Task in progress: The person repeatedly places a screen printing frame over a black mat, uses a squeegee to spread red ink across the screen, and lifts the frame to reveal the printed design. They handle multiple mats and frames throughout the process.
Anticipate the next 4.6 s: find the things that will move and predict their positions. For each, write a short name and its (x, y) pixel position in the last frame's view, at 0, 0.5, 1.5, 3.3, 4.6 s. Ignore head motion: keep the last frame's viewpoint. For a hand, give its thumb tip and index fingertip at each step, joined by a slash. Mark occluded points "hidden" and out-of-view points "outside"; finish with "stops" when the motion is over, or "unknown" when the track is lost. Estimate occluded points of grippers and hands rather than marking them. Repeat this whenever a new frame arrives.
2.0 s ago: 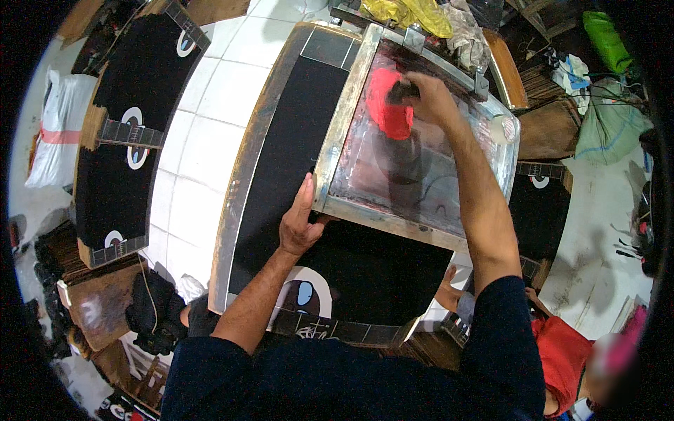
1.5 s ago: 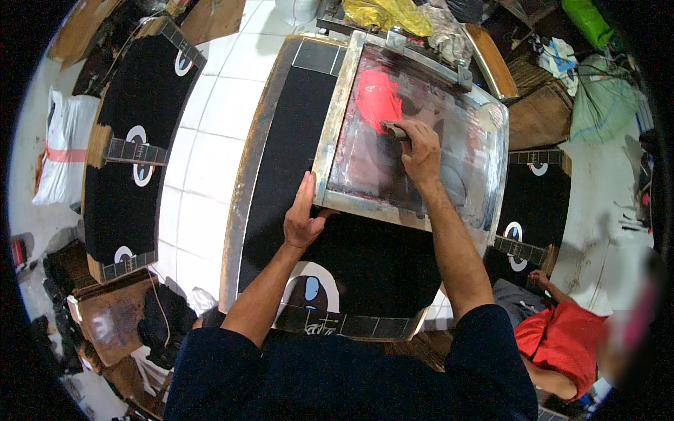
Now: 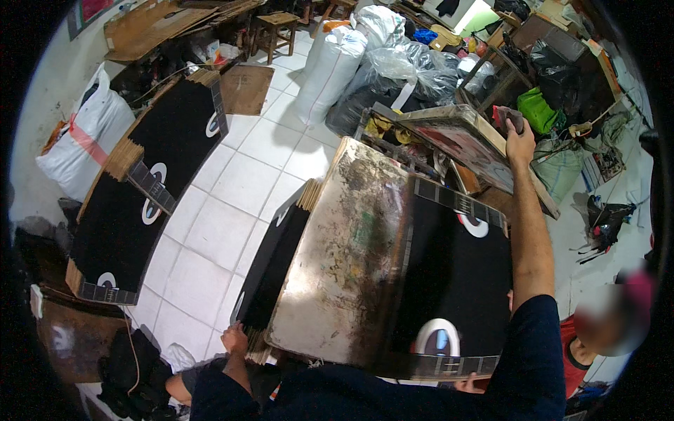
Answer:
small ink squeegee: (508, 118) (509, 114) (493, 107) hidden (395, 206)
wooden screen printing frame: (474, 149) (473, 145) (482, 156) (492, 161) (415, 219)
black mat on board with eye prints: (272, 263) (263, 237) (335, 263) (367, 266) (378, 258)
left hand: (241, 324)/(237, 323) (219, 312)/(218, 308) (311, 323)/(291, 311) (281, 307)/(255, 296) (359, 274)/(348, 238)
right hand: (510, 119)/(516, 116) (511, 112)/(518, 110) (494, 110)/(501, 102) (512, 110)/(519, 105) (401, 207)/(396, 198)

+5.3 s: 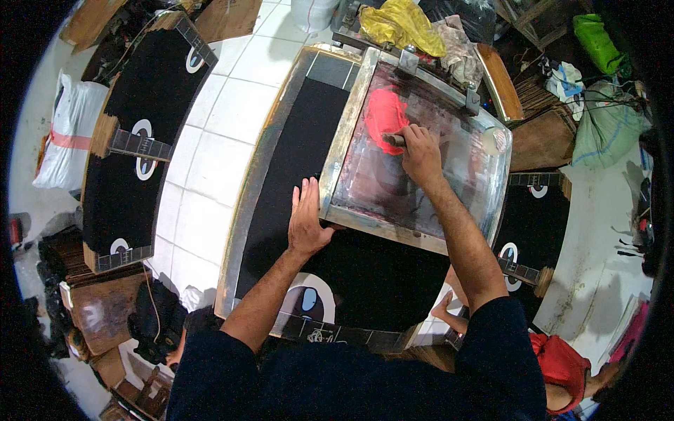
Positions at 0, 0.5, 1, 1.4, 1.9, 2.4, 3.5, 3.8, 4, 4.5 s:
small ink squeegee: (395, 139) (399, 131) (396, 139) (413, 180) (548, 57) (576, 31) outside outside outside hidden
wooden screen printing frame: (417, 149) (416, 148) (416, 149) (426, 159) (481, 89) (510, 68) (522, 64) (517, 62) (519, 71) (524, 80)
black mat on board with eye prints: hidden hidden hidden hidden hidden (255, 205) (185, 323) (283, 266) (294, 203) (340, 206)
left hand: (338, 224)/(315, 181) (342, 226)/(321, 188) (340, 227)/(321, 190) (347, 224)/(328, 188) (259, 171)/(243, 149) (240, 268)/(234, 264) (215, 344)/(207, 348) (379, 365)/(383, 344) (206, 271)/(191, 269) (205, 262)/(213, 276)
right hand: (406, 146)/(402, 136) (406, 132)/(401, 118) (406, 143)/(401, 129) (420, 193)/(421, 174) (551, 78)/(563, 58) (578, 37)/(588, 29) outside outside outside (579, 12)/(583, 3)

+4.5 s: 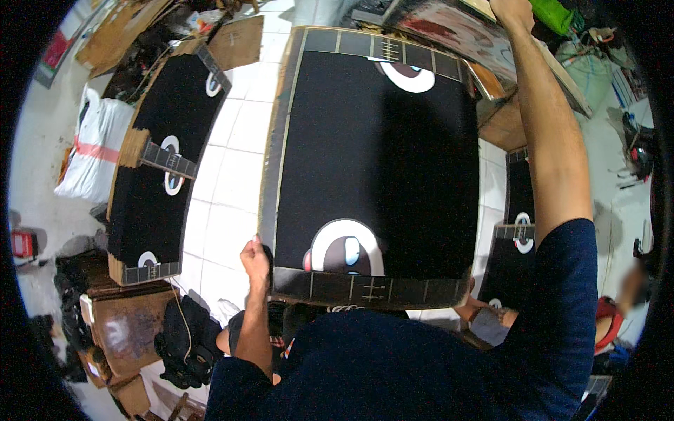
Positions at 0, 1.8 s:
black mat on board with eye prints: (374, 168) (383, 185)
left hand: (255, 236)/(263, 250) (291, 252)/(265, 244)

